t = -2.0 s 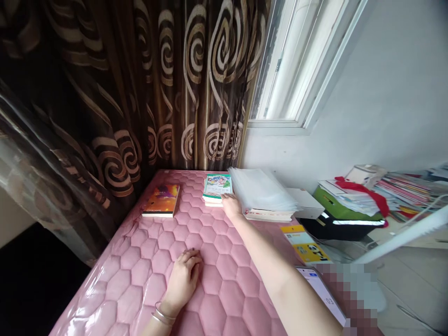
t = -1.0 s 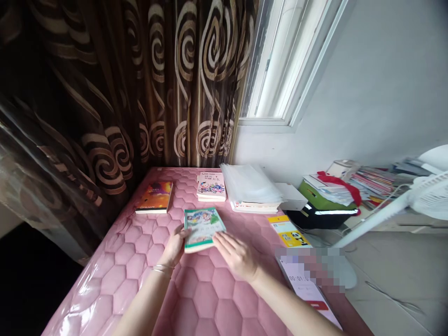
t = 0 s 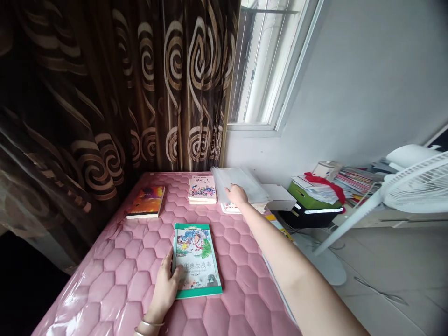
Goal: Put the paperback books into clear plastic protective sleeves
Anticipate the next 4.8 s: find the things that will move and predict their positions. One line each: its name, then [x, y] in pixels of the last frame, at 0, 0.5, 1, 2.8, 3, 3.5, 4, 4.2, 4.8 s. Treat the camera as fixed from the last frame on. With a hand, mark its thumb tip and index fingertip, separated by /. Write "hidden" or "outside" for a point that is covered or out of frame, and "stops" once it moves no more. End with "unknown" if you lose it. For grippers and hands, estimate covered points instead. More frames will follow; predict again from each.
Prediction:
green-edged illustrated paperback book: [195, 259] [196, 258] [194, 258] [196, 259] [196, 259] [196, 259] [201, 253] [237, 239] [244, 248]
clear plastic book sleeve: [238, 185] [232, 183] [226, 246] [197, 272] [197, 272] [197, 271] [194, 268] [196, 267] [208, 282]
left hand: [179, 266]/[174, 248] [179, 266]/[175, 247] [179, 265]/[176, 246] [132, 294]/[105, 287] [170, 302]/[172, 278] [191, 307]/[195, 277] [186, 302]/[189, 273] [196, 297]/[202, 269] [206, 299]/[205, 271]
right hand: [226, 188]/[229, 187] [245, 179]/[244, 179] [213, 273]/[205, 274] [215, 249]/[215, 245] [211, 245]/[211, 244] [206, 248]/[208, 243] [207, 240]/[208, 239] [245, 229]/[245, 227] [254, 235]/[250, 229]

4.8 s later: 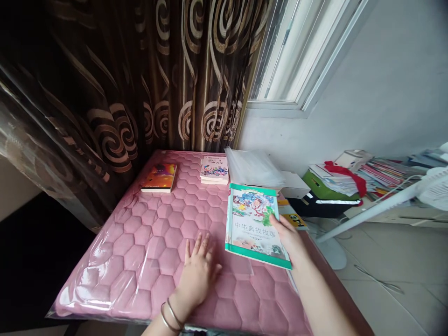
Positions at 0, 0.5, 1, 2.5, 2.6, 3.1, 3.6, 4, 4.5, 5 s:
green-edged illustrated paperback book: [256, 225] [229, 236] [228, 237] [225, 240] [225, 240] [226, 236] [224, 241] [222, 247] [211, 251] [210, 250]
left hand: [215, 263]/[216, 241] [199, 261]/[205, 244] [193, 260]/[205, 245] [198, 271]/[205, 245] [197, 271]/[204, 245] [192, 263]/[204, 237] [201, 246]/[198, 230] [195, 248]/[197, 231] [196, 227]/[204, 222] [194, 226]/[202, 220]
right hand: [269, 214]/[263, 209] [236, 225]/[234, 222] [236, 225]/[233, 223] [235, 227]/[236, 227] [235, 226]/[236, 225] [235, 225]/[237, 228] [232, 231]/[233, 230] [230, 238]/[232, 237] [213, 267]/[215, 274] [215, 279]/[215, 291]

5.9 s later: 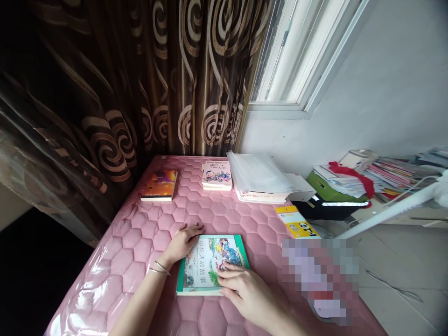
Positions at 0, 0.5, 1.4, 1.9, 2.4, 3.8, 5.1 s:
green-edged illustrated paperback book: [212, 264] [211, 265] [215, 257] [215, 257] [214, 258] [216, 255] [217, 254]
clear plastic book sleeve: hidden hidden [215, 228] [213, 220] [213, 219] stops
left hand: [197, 238]/[206, 232] [183, 251]/[189, 252] [192, 219]/[190, 217] [187, 218]/[189, 217] [190, 222]/[187, 213] [188, 221]/[188, 220] [190, 221]/[188, 226]
right hand: [224, 288]/[214, 287] [227, 250]/[224, 256] [205, 255]/[201, 231] [202, 254]/[195, 235] [201, 252]/[194, 234] [231, 223]/[235, 226] [238, 220]/[237, 220]

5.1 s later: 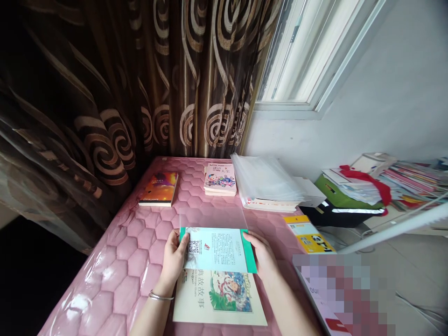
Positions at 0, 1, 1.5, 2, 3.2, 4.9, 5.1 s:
green-edged illustrated paperback book: [218, 272] [218, 272] [217, 270] [218, 270] [217, 266] [217, 262] [217, 262]

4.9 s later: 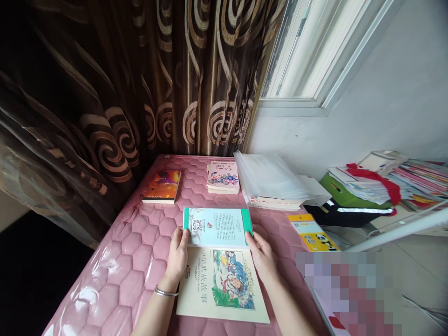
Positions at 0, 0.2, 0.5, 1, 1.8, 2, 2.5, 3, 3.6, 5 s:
green-edged illustrated paperback book: [220, 259] [220, 259] [220, 258] [219, 258] [220, 257] [222, 267] [221, 281] [219, 279] [213, 247] [214, 248]
clear plastic book sleeve: [218, 224] [218, 224] [218, 223] [218, 223] [218, 222] [223, 235] [221, 281] [219, 279] [213, 247] [216, 251]
left hand: [188, 229]/[190, 234] [192, 232]/[192, 233] [191, 232]/[190, 238] [191, 231]/[191, 236] [191, 229]/[194, 230] [193, 237]/[195, 238] [182, 286]/[202, 274] [215, 312]/[226, 295] [233, 248]/[233, 233] [201, 243]/[206, 235]
right hand: [246, 232]/[238, 233] [246, 235]/[241, 236] [245, 232]/[241, 240] [245, 232]/[240, 238] [245, 233]/[240, 232] [247, 245]/[246, 244] [264, 283]/[248, 288] [252, 273]/[249, 263] [215, 217]/[206, 217] [229, 241]/[228, 245]

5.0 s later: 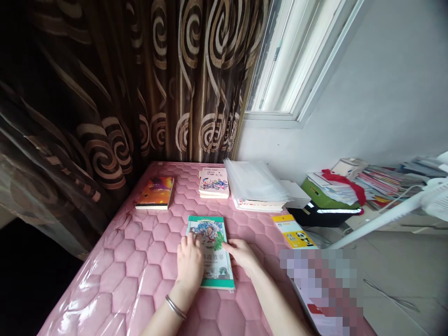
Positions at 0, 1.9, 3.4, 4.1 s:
green-edged illustrated paperback book: [207, 250] [207, 247] [199, 256] [212, 264]
clear plastic book sleeve: [209, 253] [207, 247] [199, 256] [212, 264]
left hand: [195, 246]/[199, 238] [208, 246]/[211, 244] [205, 275]/[208, 251] [186, 249]/[181, 239]

